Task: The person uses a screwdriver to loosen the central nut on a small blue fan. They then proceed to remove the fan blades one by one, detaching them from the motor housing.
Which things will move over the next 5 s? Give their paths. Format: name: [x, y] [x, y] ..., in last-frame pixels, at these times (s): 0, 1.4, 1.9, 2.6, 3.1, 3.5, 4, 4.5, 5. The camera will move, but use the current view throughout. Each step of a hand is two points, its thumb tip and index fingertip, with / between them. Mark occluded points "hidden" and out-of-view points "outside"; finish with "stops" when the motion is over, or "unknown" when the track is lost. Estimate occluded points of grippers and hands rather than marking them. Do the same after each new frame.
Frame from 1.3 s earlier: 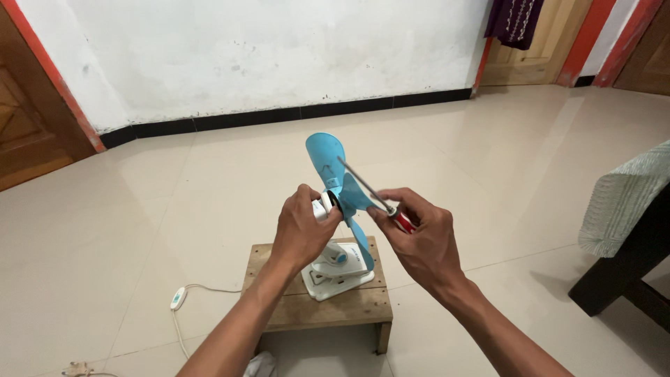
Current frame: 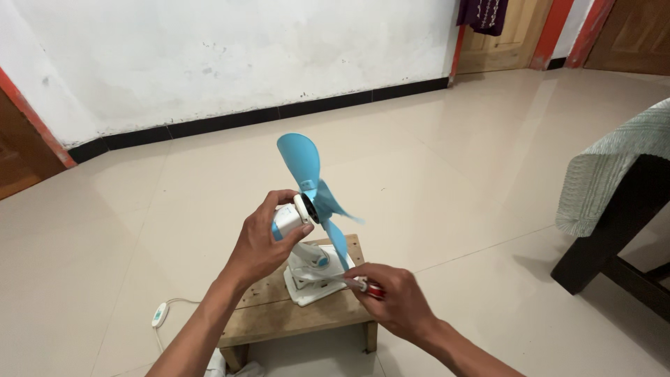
small blue and white clip fan: [312, 222] [327, 206] [306, 210] [316, 211] [324, 220] [327, 217] [346, 218] [354, 219] [351, 220]
red-handled screwdriver: [354, 284] [409, 181] [367, 187] [374, 189] [384, 200] [385, 201] [400, 203] [408, 207] [408, 206]
left hand: [310, 228]/[297, 200] [325, 215]/[306, 207] [344, 203]/[306, 196] [350, 213]/[322, 202] [348, 227]/[332, 199] [327, 219]/[329, 218] [326, 246]/[327, 244] [287, 248]/[288, 236] [298, 252]/[288, 245]
right hand: [351, 286]/[347, 276] [380, 185]/[400, 174] [341, 204]/[354, 197] [344, 203]/[353, 206] [357, 212]/[364, 209] [359, 210]/[367, 209] [378, 209]/[378, 210] [389, 210]/[382, 212] [388, 212]/[381, 212]

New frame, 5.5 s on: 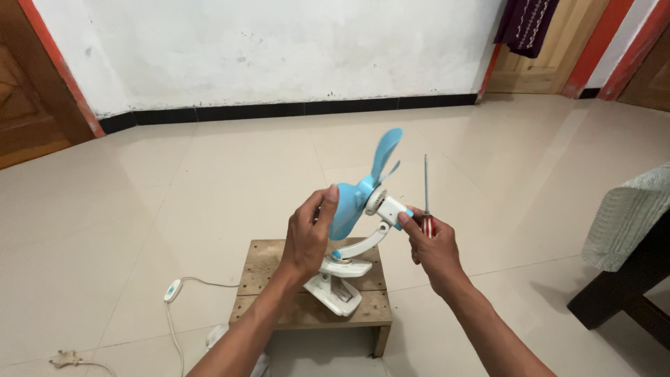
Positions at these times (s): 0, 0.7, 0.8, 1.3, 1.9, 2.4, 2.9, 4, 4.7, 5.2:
small blue and white clip fan: [366, 218] [352, 213] [352, 214] [347, 216] [347, 216] [347, 218] [349, 217] [335, 205] [334, 208] [318, 212]
red-handled screwdriver: [426, 210] [406, 202] [406, 203] [401, 208] [417, 192] [415, 188] [403, 168] [404, 144] [394, 149] [379, 150]
left hand: [336, 192]/[342, 200] [319, 188]/[326, 181] [320, 186]/[326, 180] [319, 185]/[317, 180] [313, 203]/[314, 195] [313, 206]/[314, 197] [319, 206]/[313, 195] [374, 213]/[336, 190] [352, 207]/[331, 177] [317, 205]/[309, 178]
right hand: [402, 216]/[401, 212] [372, 221]/[383, 205] [370, 222]/[381, 204] [369, 221]/[379, 210] [401, 189]/[397, 211] [392, 187]/[394, 213] [364, 172]/[382, 190] [383, 165]/[402, 180] [372, 167]/[391, 185] [354, 161]/[351, 169]

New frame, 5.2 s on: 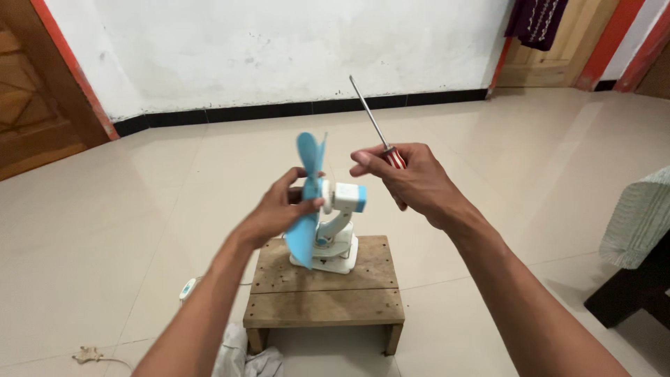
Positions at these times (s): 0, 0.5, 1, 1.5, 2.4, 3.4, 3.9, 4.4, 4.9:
red-handled screwdriver: [386, 146] [367, 181] [364, 197] [359, 204] [360, 206] [405, 170] [390, 163] [408, 160] [371, 198]
left hand: [324, 203]/[317, 176] [318, 204]/[321, 176] [312, 171]/[299, 195] [302, 169]/[302, 187] [281, 212]/[288, 203] [308, 200]/[296, 176] [336, 177]/[310, 206] [307, 185]/[282, 175] [310, 206]/[309, 207]
right hand: [360, 157]/[358, 166] [342, 210]/[354, 188] [333, 224]/[359, 216] [326, 230]/[357, 227] [332, 230]/[362, 227] [383, 177]/[388, 177] [371, 179]/[372, 167] [380, 169]/[389, 161] [355, 205]/[357, 203]

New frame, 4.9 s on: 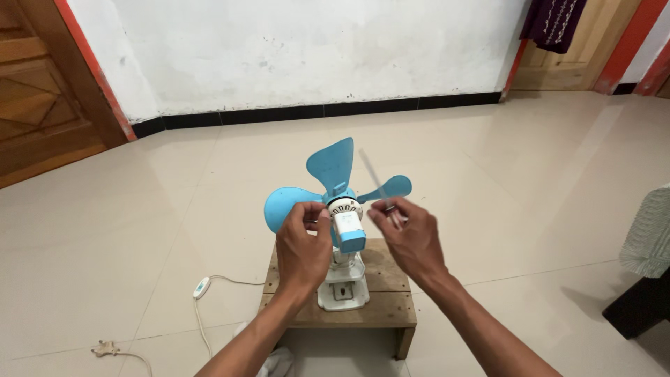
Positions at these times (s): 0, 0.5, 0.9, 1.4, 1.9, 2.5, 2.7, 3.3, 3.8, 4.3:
small blue and white clip fan: [342, 222] [341, 223] [341, 223] [341, 224] [350, 222] [328, 222] [329, 221] [326, 222] [348, 221] [346, 222]
red-handled screwdriver: [388, 205] [374, 207] [368, 209] [361, 209] hidden [383, 276] [373, 280] [389, 294] stops
left hand: [326, 211]/[324, 212] [329, 222]/[318, 211] [329, 227]/[322, 217] [325, 226]/[323, 213] [368, 223]/[336, 210] [326, 219]/[320, 201] [332, 217]/[330, 207] [338, 213]/[321, 206] [355, 229]/[341, 208] [348, 237]/[334, 196]
right hand: [370, 211]/[372, 209] [361, 216]/[362, 214] [362, 218]/[359, 210] [360, 218]/[362, 216] [387, 217]/[391, 215] [379, 276]/[381, 269] [371, 284]/[379, 275] [395, 246]/[397, 246] [350, 219]/[352, 190] [340, 207]/[339, 190]

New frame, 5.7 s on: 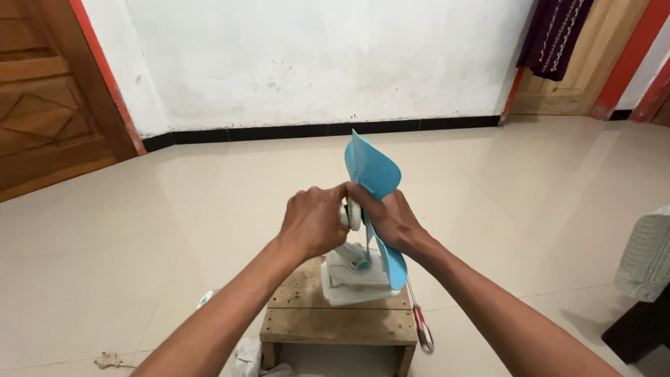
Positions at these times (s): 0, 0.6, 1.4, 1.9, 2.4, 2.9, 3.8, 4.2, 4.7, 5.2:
small blue and white clip fan: [361, 225] [346, 230] [340, 235] [338, 235] [327, 230] [338, 234] [346, 235] [347, 243] [343, 235] [341, 233]
blue fan blade: hidden hidden hidden hidden hidden hidden hidden hidden [375, 234] [363, 226]
left hand: [335, 222]/[351, 196] [327, 237]/[336, 208] [334, 232]/[330, 214] [329, 231]/[327, 217] [327, 228]/[317, 218] [337, 237]/[325, 209] [347, 226]/[333, 211] [351, 233]/[332, 219] [349, 229]/[329, 211] [344, 229]/[321, 207]
right hand: [352, 188]/[354, 205] [357, 240]/[359, 216] [340, 245]/[347, 244] [333, 243]/[341, 246] [330, 237]/[329, 246] [346, 236]/[340, 245] [358, 225]/[365, 217] [369, 249]/[366, 228] [368, 240]/[365, 225] [361, 231]/[362, 223]

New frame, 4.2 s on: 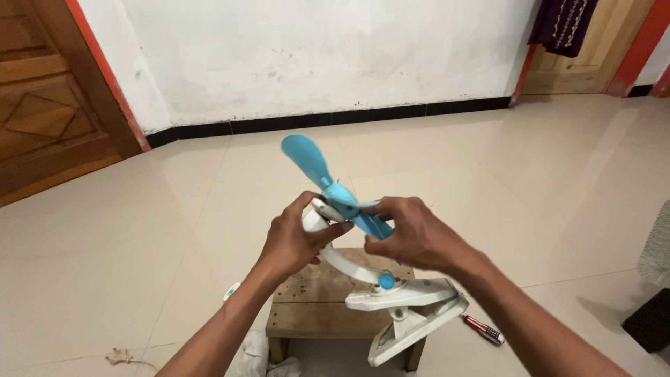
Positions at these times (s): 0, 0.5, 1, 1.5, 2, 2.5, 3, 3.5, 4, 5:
small blue and white clip fan: [345, 239] [341, 230] [340, 228] [334, 229] [325, 236] [328, 240] [324, 237] [328, 239] [287, 232] [334, 237]
blue fan blade: hidden [374, 228] [362, 221] [377, 230] [358, 237] [353, 245] [349, 245] [346, 250] [414, 218] [383, 281]
left hand: [349, 228]/[330, 214] [347, 225]/[326, 205] [342, 224]/[318, 202] [341, 230]/[322, 205] [343, 234]/[307, 196] [340, 238]/[304, 211] [342, 228]/[314, 231] [334, 233]/[320, 238] [291, 220]/[271, 223] [363, 245]/[321, 226]
right hand: [368, 244]/[365, 222] [367, 235]/[365, 220] [360, 226]/[361, 217] [362, 240]/[367, 226] [347, 238]/[354, 239] [343, 244]/[358, 252] [346, 254]/[371, 270] [348, 264]/[365, 272] [402, 225]/[431, 256] [360, 200]/[381, 211]

